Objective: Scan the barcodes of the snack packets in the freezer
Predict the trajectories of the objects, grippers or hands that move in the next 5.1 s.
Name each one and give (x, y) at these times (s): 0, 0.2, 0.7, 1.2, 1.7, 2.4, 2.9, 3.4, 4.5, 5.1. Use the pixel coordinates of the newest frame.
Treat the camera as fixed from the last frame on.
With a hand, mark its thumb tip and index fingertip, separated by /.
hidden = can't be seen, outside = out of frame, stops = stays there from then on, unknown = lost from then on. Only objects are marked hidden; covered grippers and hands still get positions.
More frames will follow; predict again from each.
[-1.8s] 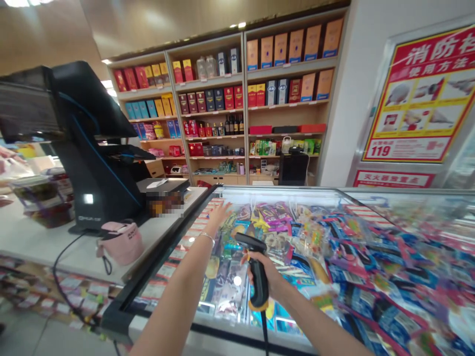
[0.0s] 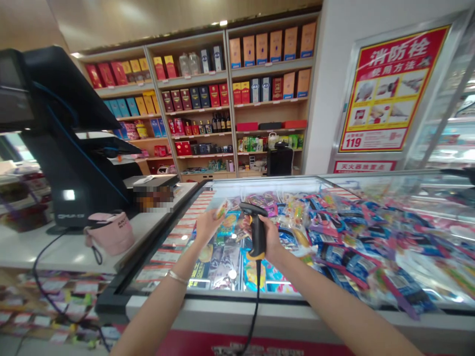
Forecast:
black and yellow barcode scanner: (257, 228) (256, 230) (256, 232) (257, 233) (249, 236) (258, 231) (382, 237) (401, 256) (253, 236) (255, 233)
clear and yellow snack packet: (221, 209) (228, 213) (230, 216) (217, 212) (217, 215) (225, 215) (296, 219) (295, 217) hidden hidden
left hand: (223, 214)/(219, 217) (228, 219)/(225, 216) (231, 223)/(230, 214) (220, 215)/(214, 209) (217, 208)/(213, 206) (225, 212)/(220, 204) (299, 223)/(287, 205) (315, 235)/(297, 215) (215, 214)/(211, 210) (219, 215)/(219, 207)
right hand: (258, 217)/(251, 216) (258, 219)/(250, 218) (258, 220)/(251, 221) (250, 221)/(250, 225) (239, 236)/(242, 238) (251, 225)/(250, 225) (370, 228)/(367, 228) (381, 242)/(385, 244) (247, 225)/(244, 234) (249, 225)/(246, 231)

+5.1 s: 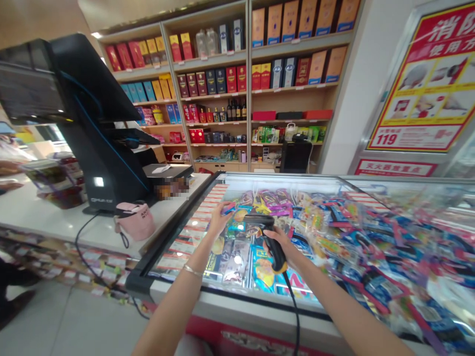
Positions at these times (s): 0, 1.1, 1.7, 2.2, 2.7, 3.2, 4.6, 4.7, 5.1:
black and yellow barcode scanner: (270, 238) (271, 239) (268, 239) (269, 239) (269, 239) (268, 239) (422, 320) (422, 321) (416, 318)
blue and pink snack packet: (229, 209) (233, 212) (239, 214) (238, 213) (238, 214) (238, 214) hidden hidden hidden
left hand: (233, 213)/(233, 204) (236, 220)/(235, 205) (243, 219)/(243, 206) (241, 218)/(242, 206) (240, 219)/(243, 206) (240, 219)/(243, 207) (313, 261)/(309, 242) (313, 260)/(309, 242) (311, 257)/(308, 242)
right hand: (264, 230)/(260, 234) (265, 230)/(263, 232) (264, 233)/(260, 235) (265, 233)/(261, 235) (264, 233)/(262, 235) (264, 233)/(261, 235) (396, 292)/(393, 299) (394, 294)/(392, 302) (394, 294)/(389, 299)

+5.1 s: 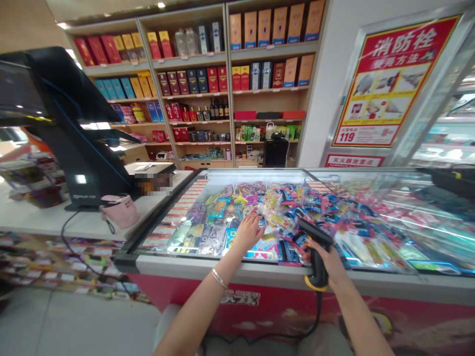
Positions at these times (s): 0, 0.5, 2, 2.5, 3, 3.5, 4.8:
black and yellow barcode scanner: (316, 252) (317, 254) (321, 251) (325, 270) (328, 269) (289, 236) (255, 226)
blue and pink snack packet: hidden hidden hidden hidden (289, 194) (242, 194) (232, 204)
left hand: (265, 228)/(265, 218) (265, 227)/(265, 217) (262, 207)/(263, 201) (272, 200)/(265, 195) (291, 201)/(286, 191) (248, 197)/(243, 192) (234, 210)/(240, 200)
right hand: (306, 240)/(306, 246) (305, 241)/(307, 248) (309, 238)/(312, 246) (313, 252)/(314, 259) (315, 251)/(316, 258) (283, 226)/(281, 229) (249, 218)/(248, 224)

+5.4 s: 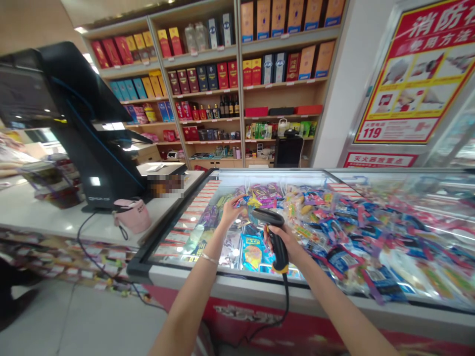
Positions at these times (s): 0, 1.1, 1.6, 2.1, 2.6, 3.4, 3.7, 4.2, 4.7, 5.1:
black and yellow barcode scanner: (276, 238) (231, 234) (238, 224) (304, 226) (325, 261) (324, 255) (300, 240) (283, 239) stops
blue and pink snack packet: (240, 203) (197, 216) (192, 213) hidden hidden hidden hidden hidden hidden hidden
left hand: (241, 207)/(246, 195) (197, 211)/(202, 211) (196, 208)/(199, 203) (253, 208)/(257, 200) (283, 250)/(280, 233) (253, 205)/(258, 200) (257, 215)/(260, 198) (253, 219)/(262, 205) stops
right hand: (268, 226)/(266, 231) (223, 225)/(223, 229) (231, 217)/(231, 220) (293, 216)/(293, 218) (314, 246)/(312, 245) (313, 238)/(311, 239) (289, 225)/(288, 227) (274, 228)/(273, 233) stops

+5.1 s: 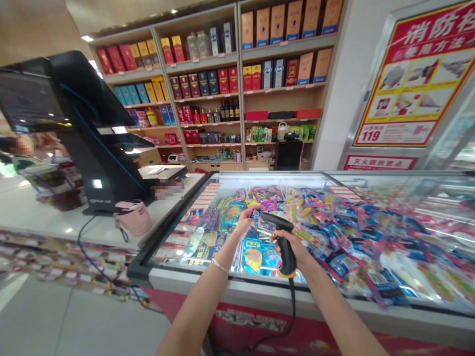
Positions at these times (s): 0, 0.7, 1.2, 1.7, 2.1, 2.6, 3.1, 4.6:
black and yellow barcode scanner: (284, 243) (284, 244) (284, 244) (284, 244) (283, 244) (245, 231) (211, 237) (322, 243)
blue and pink snack packet: (254, 216) (255, 217) (254, 217) (255, 215) (254, 215) (203, 203) (190, 222) hidden
left hand: (253, 223)/(263, 208) (254, 223)/(264, 209) (254, 224)/(263, 209) (255, 223)/(262, 209) (255, 222)/(263, 209) (204, 212)/(209, 197) (188, 226)/(187, 221) (261, 219)/(265, 211)
right hand: (275, 231)/(274, 235) (275, 231)/(274, 237) (275, 231)/(274, 238) (275, 231)/(276, 236) (275, 230)/(275, 236) (237, 222)/(237, 225) (205, 229)/(205, 233) (309, 230)/(310, 234)

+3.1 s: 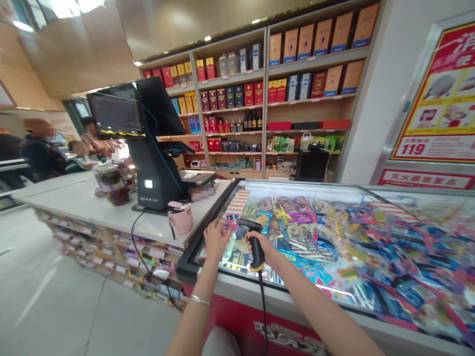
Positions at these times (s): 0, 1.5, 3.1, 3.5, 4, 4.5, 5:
black and yellow barcode scanner: (255, 243) (392, 264) (384, 253) (329, 242) (327, 248) stops
blue and pink snack packet: hidden hidden hidden (278, 217) (282, 215) (292, 218) (293, 220)
left hand: (228, 230)/(226, 224) (306, 230)/(309, 222) unknown
right hand: (248, 234)/(248, 238) (374, 247)/(374, 252) (368, 237)/(369, 242) (318, 230)/(319, 235) (315, 237)/(317, 245) stops

